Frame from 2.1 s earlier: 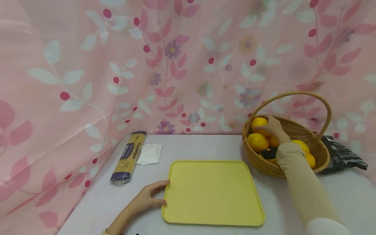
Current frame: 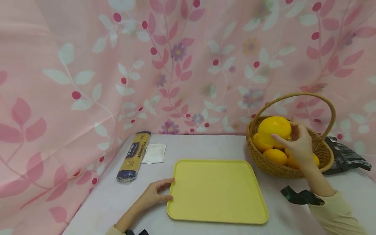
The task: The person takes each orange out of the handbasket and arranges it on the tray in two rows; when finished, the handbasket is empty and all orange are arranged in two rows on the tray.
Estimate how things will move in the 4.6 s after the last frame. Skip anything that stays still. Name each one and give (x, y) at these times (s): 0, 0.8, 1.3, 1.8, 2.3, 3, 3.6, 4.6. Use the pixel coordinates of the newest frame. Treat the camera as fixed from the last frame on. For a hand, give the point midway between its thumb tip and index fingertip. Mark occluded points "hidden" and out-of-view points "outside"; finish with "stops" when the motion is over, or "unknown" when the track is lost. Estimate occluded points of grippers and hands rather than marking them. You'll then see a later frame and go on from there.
orange: (274, 131) (217, 137) (203, 144) (189, 149) (186, 154) (187, 159) stops
right hand: (278, 130) (219, 135) (204, 142) (190, 148) (186, 153) (186, 158) stops

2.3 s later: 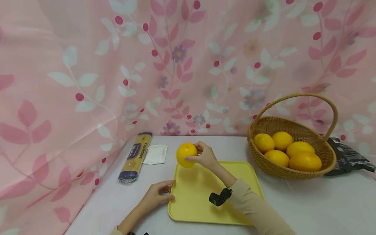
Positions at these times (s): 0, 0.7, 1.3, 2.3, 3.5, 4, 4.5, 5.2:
orange: (187, 155) (187, 160) (187, 161) stops
right hand: (187, 153) (187, 159) (187, 160) (188, 161) (226, 138) (262, 119) (267, 117) (269, 119)

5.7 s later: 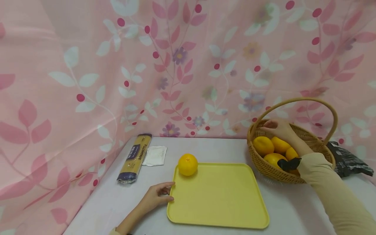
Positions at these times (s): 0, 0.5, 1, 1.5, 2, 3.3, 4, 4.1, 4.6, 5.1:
orange: (263, 146) (263, 146) (262, 145) (266, 136) (276, 132) (227, 155) (220, 162) (219, 162) (217, 164) (217, 165)
right hand: (263, 128) (259, 137) (261, 144) (265, 133) (277, 129) (228, 154) (220, 162) (219, 162) (216, 163) (216, 163)

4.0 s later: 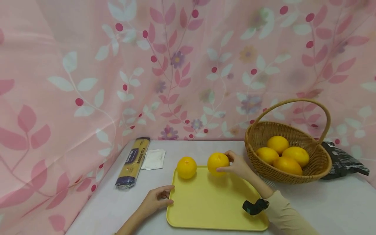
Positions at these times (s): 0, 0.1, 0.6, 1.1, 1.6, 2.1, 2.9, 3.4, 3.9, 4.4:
right hand: (218, 164) (218, 164) (215, 165) (215, 165) (213, 165) (214, 163) (239, 142) (258, 123) (268, 114) (278, 115)

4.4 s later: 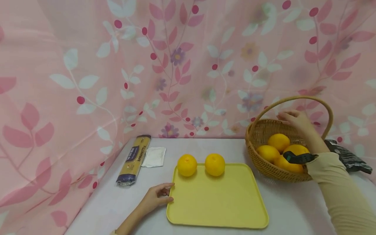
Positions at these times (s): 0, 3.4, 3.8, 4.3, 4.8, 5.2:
orange: (279, 142) (281, 127) (282, 129) (286, 133) (279, 137) (263, 143)
right hand: (279, 113) (283, 123) (283, 125) (288, 129) (281, 133) (265, 138)

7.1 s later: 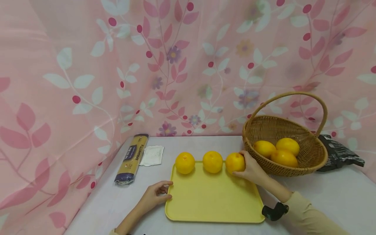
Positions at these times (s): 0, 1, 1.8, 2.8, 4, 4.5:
right hand: (235, 163) (234, 160) (250, 140) (269, 113) (258, 133) (259, 147)

